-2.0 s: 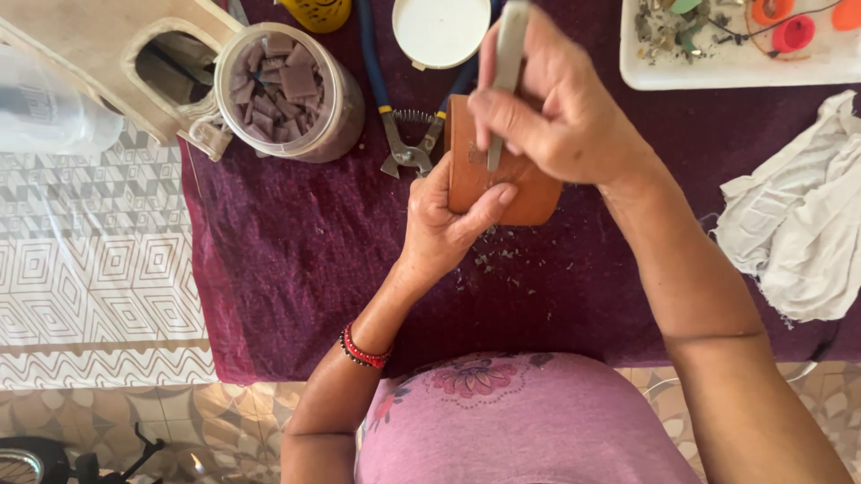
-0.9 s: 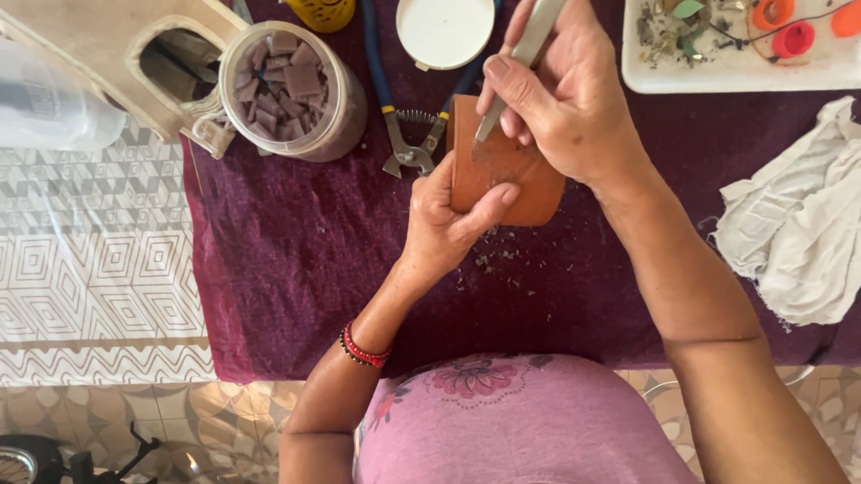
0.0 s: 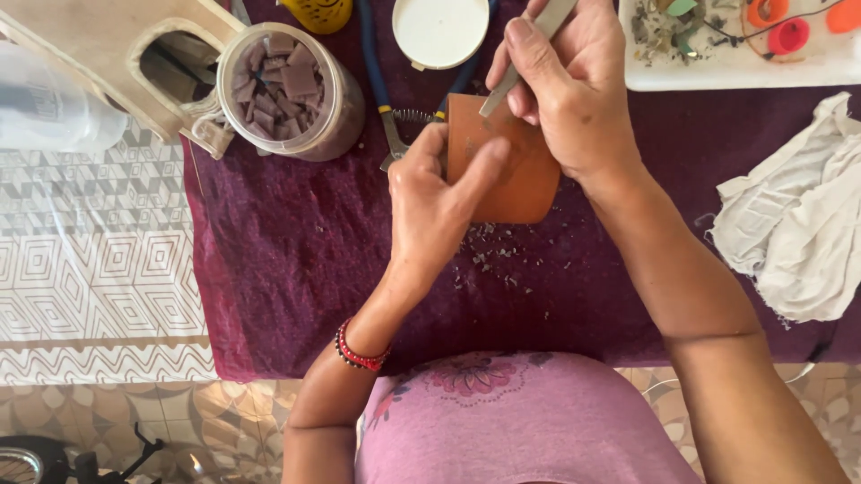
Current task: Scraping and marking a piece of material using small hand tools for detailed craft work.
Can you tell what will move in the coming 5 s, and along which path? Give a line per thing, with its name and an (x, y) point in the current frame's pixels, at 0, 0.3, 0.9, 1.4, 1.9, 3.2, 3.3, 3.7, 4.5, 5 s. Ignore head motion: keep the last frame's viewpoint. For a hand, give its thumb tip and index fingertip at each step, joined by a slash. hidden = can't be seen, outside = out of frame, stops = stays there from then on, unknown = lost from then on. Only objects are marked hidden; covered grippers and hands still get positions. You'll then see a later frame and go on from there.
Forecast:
flat metal scraping tool: (526, 51) (525, 57) (525, 56) (522, 58) (525, 65) (489, 205) (482, 210) (457, 233) (470, 218) (471, 265)
left hand: (500, 146)/(472, 167) (477, 130)/(449, 177) (478, 159)/(497, 126) (479, 143)/(448, 176) (469, 129)/(444, 173) (493, 222)/(471, 129) (486, 220)/(476, 148) (472, 219)/(479, 154) (471, 218)/(474, 143) (491, 220)/(484, 162)
right hand: (511, 19)/(528, 22) (508, 23)/(520, 28) (503, 25)/(514, 32) (502, 33)/(515, 32) (504, 28)/(509, 46) (439, 242)/(490, 201) (441, 235)/(484, 201) (452, 202)/(480, 229) (439, 206)/(485, 216) (448, 253)/(482, 248)

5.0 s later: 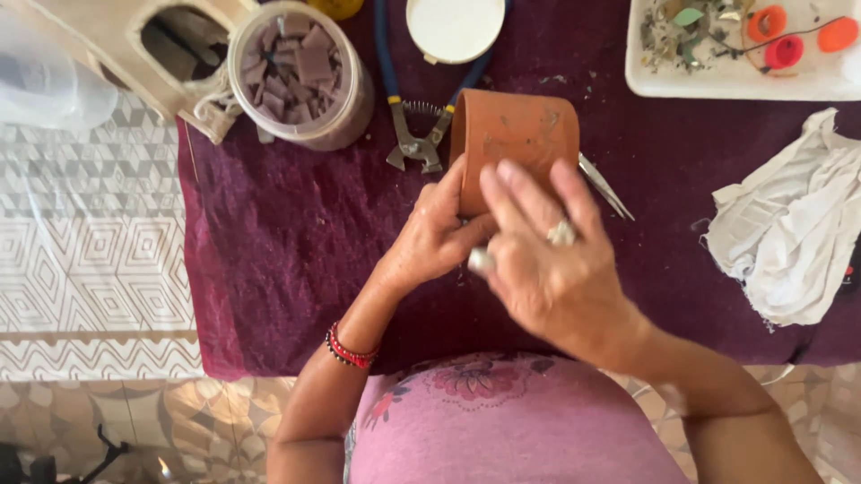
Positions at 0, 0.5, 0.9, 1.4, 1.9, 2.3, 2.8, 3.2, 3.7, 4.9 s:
flat metal scraping tool: (487, 262) (483, 218) (496, 250) (502, 287) (508, 256) (500, 260) (514, 271) (503, 235) (509, 255) (479, 269)
left hand: (501, 218)/(496, 161) (480, 219)/(494, 154) (497, 213)/(497, 161) (506, 207)/(499, 153) (514, 212)/(502, 162) (510, 208)/(503, 158) (515, 208)/(502, 155) (500, 209)/(503, 145) (515, 212)/(505, 156) (501, 202)/(500, 158)
right hand: (466, 249)/(496, 246) (448, 252)/(479, 201) (457, 271)/(504, 242) (467, 304)/(510, 283) (475, 284)/(520, 257) (467, 287)/(513, 258) (469, 299)/(521, 267) (459, 269)/(504, 220) (467, 286)/(518, 246) (435, 301)/(493, 266)

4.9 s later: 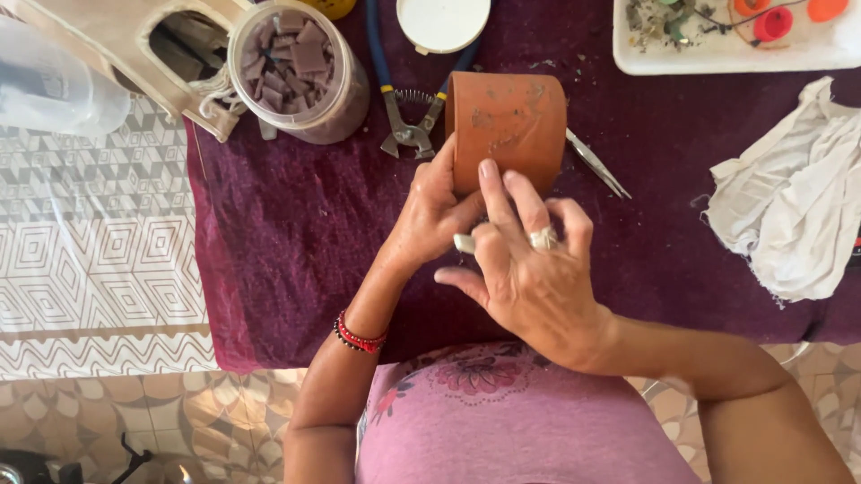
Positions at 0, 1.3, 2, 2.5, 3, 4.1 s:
terracotta pot: (506, 134) (510, 140) (510, 159) (511, 161) (513, 149) (510, 146)
flat metal scraping tool: (472, 243) (587, 264) (562, 184) (502, 263) (678, 105) (506, 64)
left hand: (494, 181)/(491, 139) (505, 194)/(495, 158) (503, 226)/(499, 217) (500, 229)/(480, 230) (501, 205)/(489, 207) (506, 183)/(489, 177)
right hand: (431, 275)/(487, 242) (518, 197)/(540, 194) (506, 214)/(556, 125) (485, 258)/(506, 240) (750, 23)/(668, 52) (479, 66)/(500, 38)

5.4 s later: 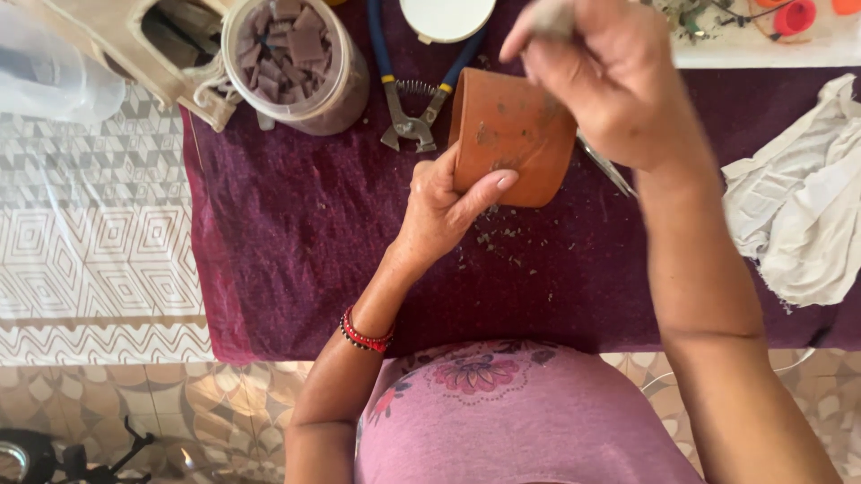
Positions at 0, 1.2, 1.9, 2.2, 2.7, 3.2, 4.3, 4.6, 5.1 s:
flat metal scraping tool: (552, 27) (505, 130) (515, 110) (517, 109) (542, 72) (591, 25) (551, 158) (556, 71) (513, 42)
right hand: (526, 39)/(516, 65) (480, 106)/(495, 108) (486, 112)/(495, 109) (490, 112)/(496, 109) (498, 88)/(509, 90) (528, 34)/(553, 60) (489, 171)/(504, 153) (601, 1)/(543, 50) (484, 48)/(504, 23)

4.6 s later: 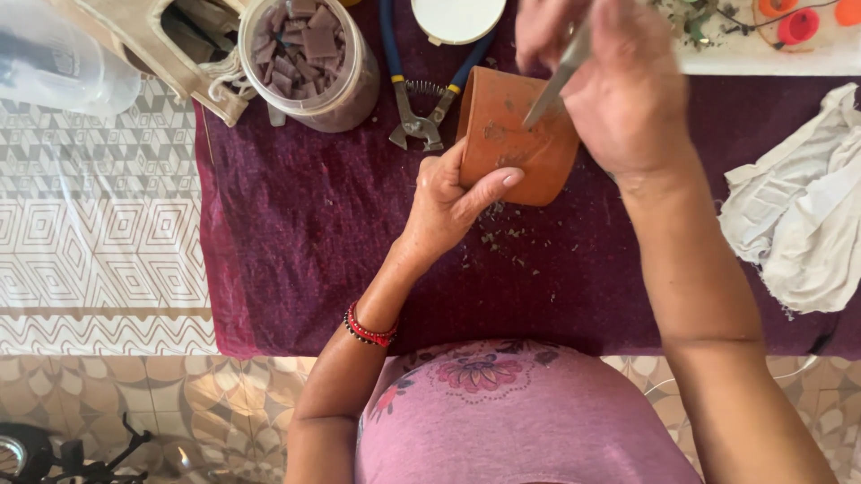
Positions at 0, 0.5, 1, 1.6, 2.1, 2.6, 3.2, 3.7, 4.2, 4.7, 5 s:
flat metal scraping tool: (562, 70) (521, 44) (519, 52) (520, 56) (522, 52) (524, 49) (519, 58) stops
right hand: (606, 2)/(550, 50) (493, 49)/(513, 25) (485, 64)/(507, 53) (486, 70)/(510, 50) (485, 64)/(506, 59) (495, 57)/(514, 22) (486, 75)/(513, 51) (495, 64)/(507, 7) (485, 78)/(509, 57) (489, 72)/(513, 57) (491, 65)/(512, 49)

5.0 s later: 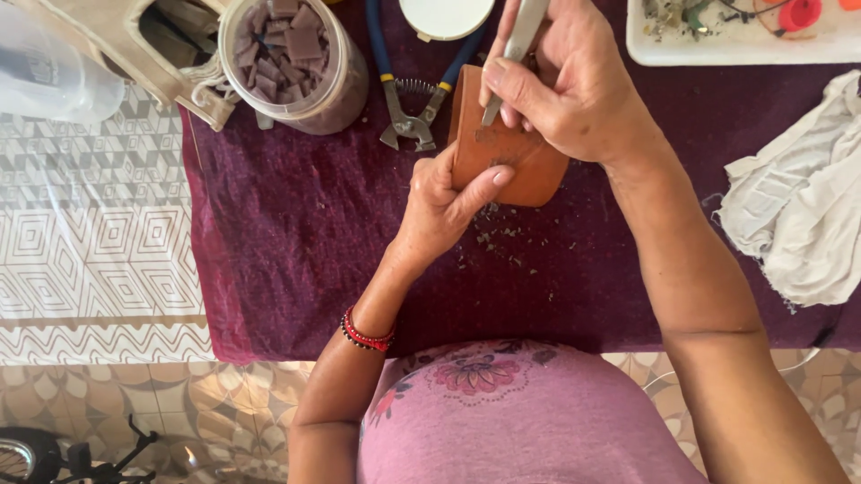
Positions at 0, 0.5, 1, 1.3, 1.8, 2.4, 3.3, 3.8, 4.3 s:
flat metal scraping tool: (513, 52) (512, 53) (511, 54) (512, 53) (513, 51) (540, 51) (484, 150) (517, 134) (509, 136)
right hand: (480, 63)/(502, 46) (478, 66)/(502, 52) (476, 66)/(500, 57) (480, 61)/(505, 44) (482, 58)/(507, 41) (532, 62)/(508, 70) (491, 105)/(503, 118) (502, 101)/(514, 111) (472, 114)/(475, 112)

